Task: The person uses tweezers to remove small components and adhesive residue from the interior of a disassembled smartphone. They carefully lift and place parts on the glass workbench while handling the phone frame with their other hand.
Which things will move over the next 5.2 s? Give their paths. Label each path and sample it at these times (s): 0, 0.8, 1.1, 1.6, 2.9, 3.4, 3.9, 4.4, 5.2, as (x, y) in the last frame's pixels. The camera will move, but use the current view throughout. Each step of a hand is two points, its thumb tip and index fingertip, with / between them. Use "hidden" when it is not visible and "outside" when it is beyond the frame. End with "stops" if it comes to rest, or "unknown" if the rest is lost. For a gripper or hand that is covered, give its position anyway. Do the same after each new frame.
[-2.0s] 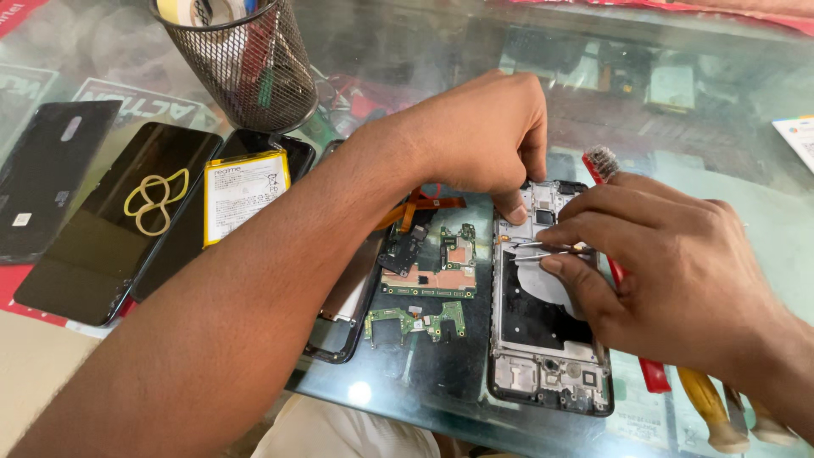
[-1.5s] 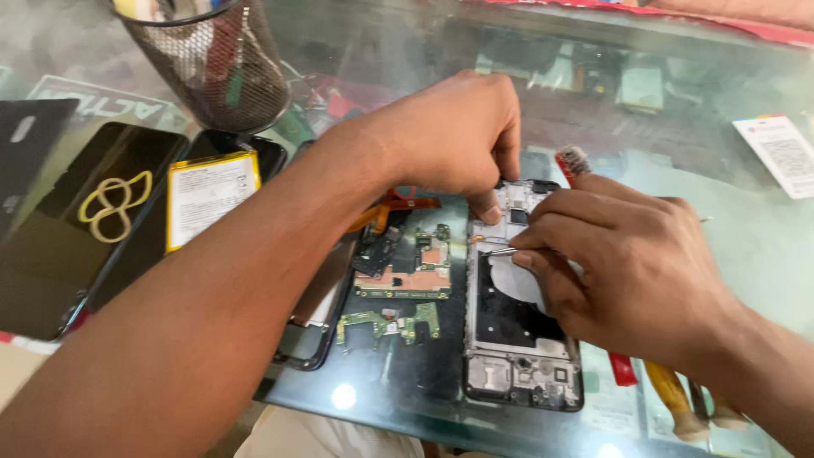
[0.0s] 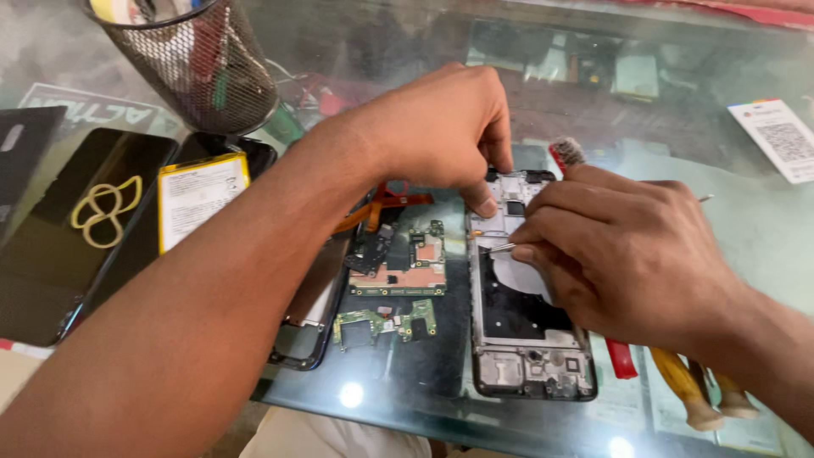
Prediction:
metal tweezers: (506, 247) (525, 240) (513, 242) (516, 257) (514, 243) (545, 236) (515, 239) (514, 243) (550, 236)
right hand: (533, 248)/(538, 244) (539, 253)/(534, 234) (541, 254)/(545, 241) (532, 262)/(543, 250) (549, 250)/(550, 241) (545, 250)/(541, 227) (552, 253)/(548, 238) (539, 248)/(546, 237) (545, 258)/(535, 221)

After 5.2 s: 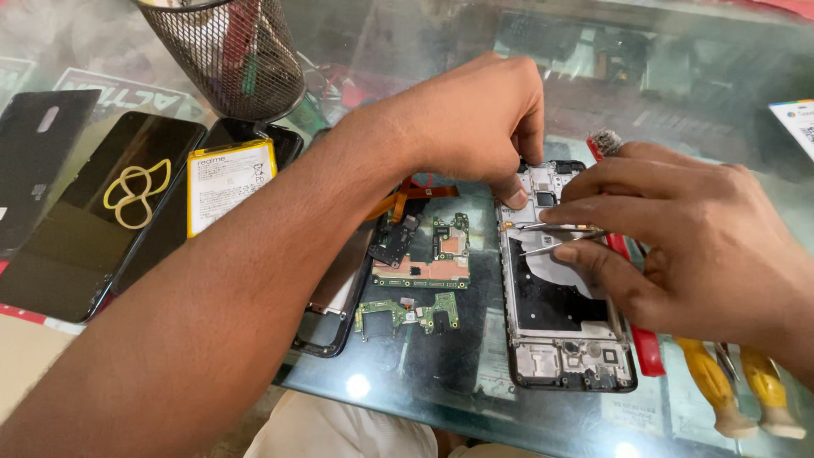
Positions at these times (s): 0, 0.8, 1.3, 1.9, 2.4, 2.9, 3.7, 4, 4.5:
metal tweezers: (572, 234) (538, 241) (580, 231) (538, 236) (614, 197) (652, 126) (747, 233) stops
left hand: (511, 203)/(523, 161) (513, 204)/(522, 159) (511, 201)/(524, 156) (510, 203)/(522, 158) (506, 203)/(521, 159) (487, 208)/(510, 164) (480, 210)/(503, 165) (488, 210)/(508, 165) (480, 211)/(499, 167)
right hand: (565, 256)/(557, 219) (561, 249)/(566, 237) (566, 248)/(558, 213) (564, 247)/(568, 234) (583, 222)/(574, 189) (628, 151)/(637, 112) (653, 140)/(678, 128) outside outside

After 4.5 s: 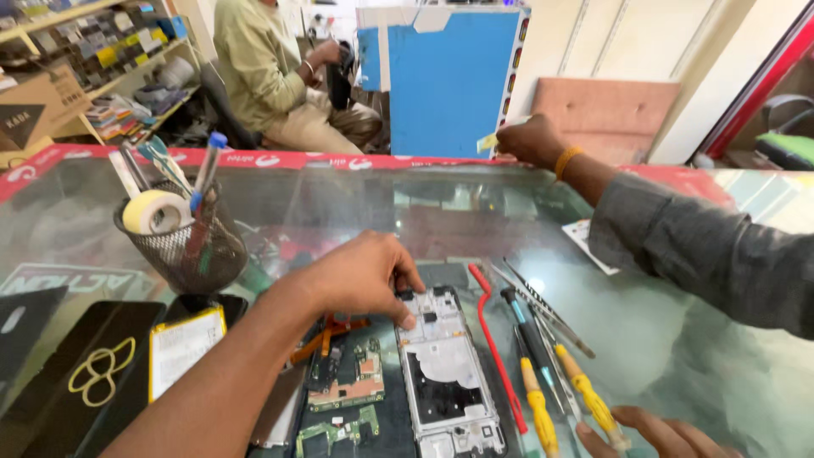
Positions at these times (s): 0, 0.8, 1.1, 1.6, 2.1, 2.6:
flat metal scalpel: (561, 375) (592, 449) (611, 452) (517, 359) (474, 317) (488, 338)
right hand: (499, 121)/(483, 118) (510, 103)/(464, 94) (505, 112)/(478, 110) (496, 120)/(478, 112) (513, 297)/(522, 305) (528, 318)/(529, 320)

